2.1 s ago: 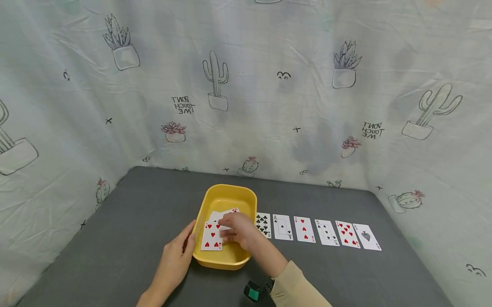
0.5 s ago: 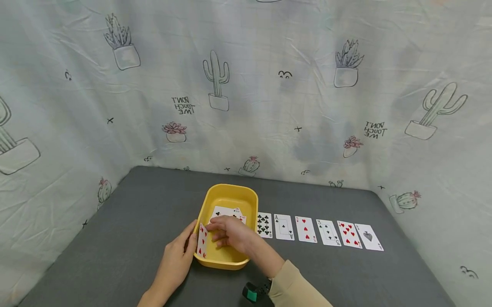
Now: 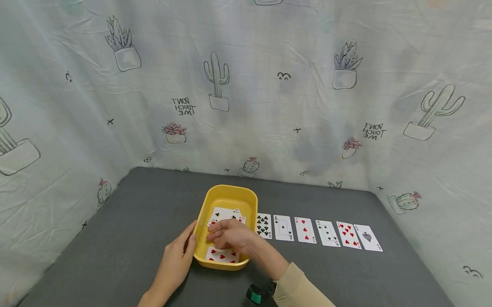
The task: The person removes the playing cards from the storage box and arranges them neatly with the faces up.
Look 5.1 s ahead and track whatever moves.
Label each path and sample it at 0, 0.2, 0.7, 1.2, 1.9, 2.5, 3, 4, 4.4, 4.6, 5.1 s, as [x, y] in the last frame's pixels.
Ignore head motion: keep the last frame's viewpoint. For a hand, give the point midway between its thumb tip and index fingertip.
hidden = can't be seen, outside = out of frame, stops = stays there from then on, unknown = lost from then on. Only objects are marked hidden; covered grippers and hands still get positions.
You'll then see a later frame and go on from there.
five of hearts playing card: [223, 255] [223, 255] [214, 251] [215, 258] [217, 256] [219, 259] [219, 261] [222, 254] [224, 251] [228, 235] [271, 228]
right hand: [208, 240] [216, 236] [213, 237] [210, 244] [212, 259] [209, 258] [206, 260] [205, 258] [208, 245] [216, 227] [264, 218]

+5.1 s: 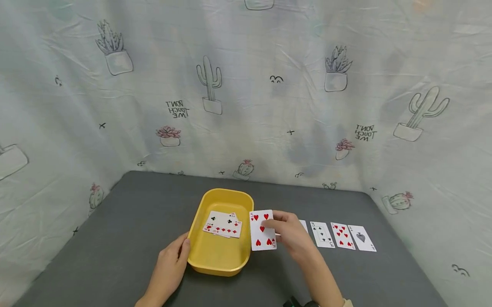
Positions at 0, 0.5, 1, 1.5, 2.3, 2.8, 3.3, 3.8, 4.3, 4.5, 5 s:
five of hearts playing card: [263, 230] [270, 252] [258, 264] stops
two of clubs playing card: [221, 219] [221, 219] [221, 219] [221, 219] [221, 219] [219, 219] [216, 220] [219, 220] [216, 224] [215, 225] [209, 233]
ten of diamonds playing card: [222, 229] [222, 229] [222, 229] [222, 229] [222, 229] [222, 229] [222, 229] [222, 229] [216, 235] [216, 237] [220, 250]
right hand: [257, 220] [269, 248] [260, 260] [261, 259] [233, 219] [230, 213] [231, 207] [233, 204] [228, 208] [228, 209] [221, 217]

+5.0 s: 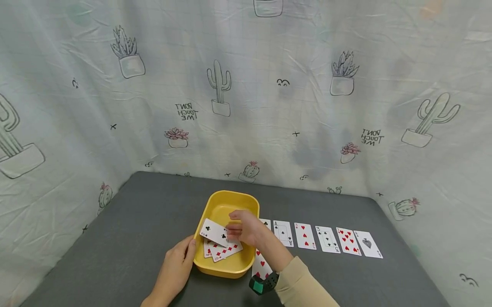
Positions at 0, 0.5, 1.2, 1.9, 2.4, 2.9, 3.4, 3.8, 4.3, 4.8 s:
two of clubs playing card: [215, 233] [212, 240] [212, 244] [229, 227] [263, 233] [284, 249] [290, 263] [290, 264] [290, 265] [291, 255]
four of hearts playing card: [209, 249] [216, 256] stops
right hand: [227, 217] [218, 228] [211, 241] [230, 223] [265, 233] [287, 253] [294, 267] [295, 267] [295, 266] [261, 244]

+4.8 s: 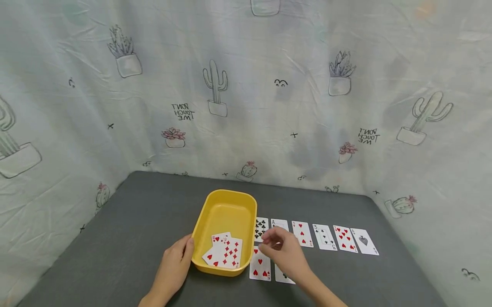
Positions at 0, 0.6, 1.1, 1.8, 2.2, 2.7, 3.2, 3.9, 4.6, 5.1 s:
ten of diamonds playing card: [231, 253] [230, 254] [215, 245] [208, 240] [208, 245] [209, 245] [218, 234] [276, 238] [312, 261] [311, 269]
right hand: [258, 245] [221, 232] [227, 228] [223, 224] [213, 235] [213, 239] [223, 226] [284, 233] [318, 254] [316, 263]

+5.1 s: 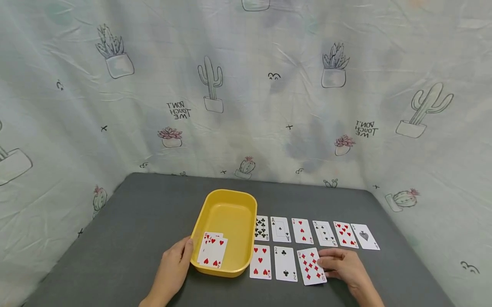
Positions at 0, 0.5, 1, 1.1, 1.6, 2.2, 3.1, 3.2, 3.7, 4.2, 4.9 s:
four of hearts playing card: [214, 252] [214, 252] [214, 252] [214, 252] [214, 252] [214, 252] [205, 245] [204, 244] [202, 241] [205, 250] [210, 259]
right hand: [316, 260] [318, 260] [318, 260] [318, 260] [319, 261] [251, 238] [220, 236] [217, 236] [213, 232] [203, 242] [204, 249]

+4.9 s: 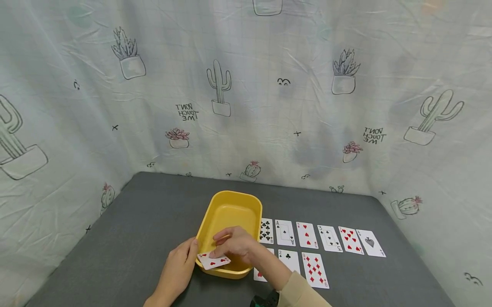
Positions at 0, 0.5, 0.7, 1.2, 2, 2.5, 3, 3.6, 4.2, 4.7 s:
four of hearts playing card: [214, 260] [221, 240] [225, 235] [232, 228] [322, 249] [341, 269] [341, 274] stops
right hand: [209, 250] [220, 232] [224, 227] [232, 220] [325, 244] [345, 265] [345, 272] [330, 250] [229, 241] [224, 235]

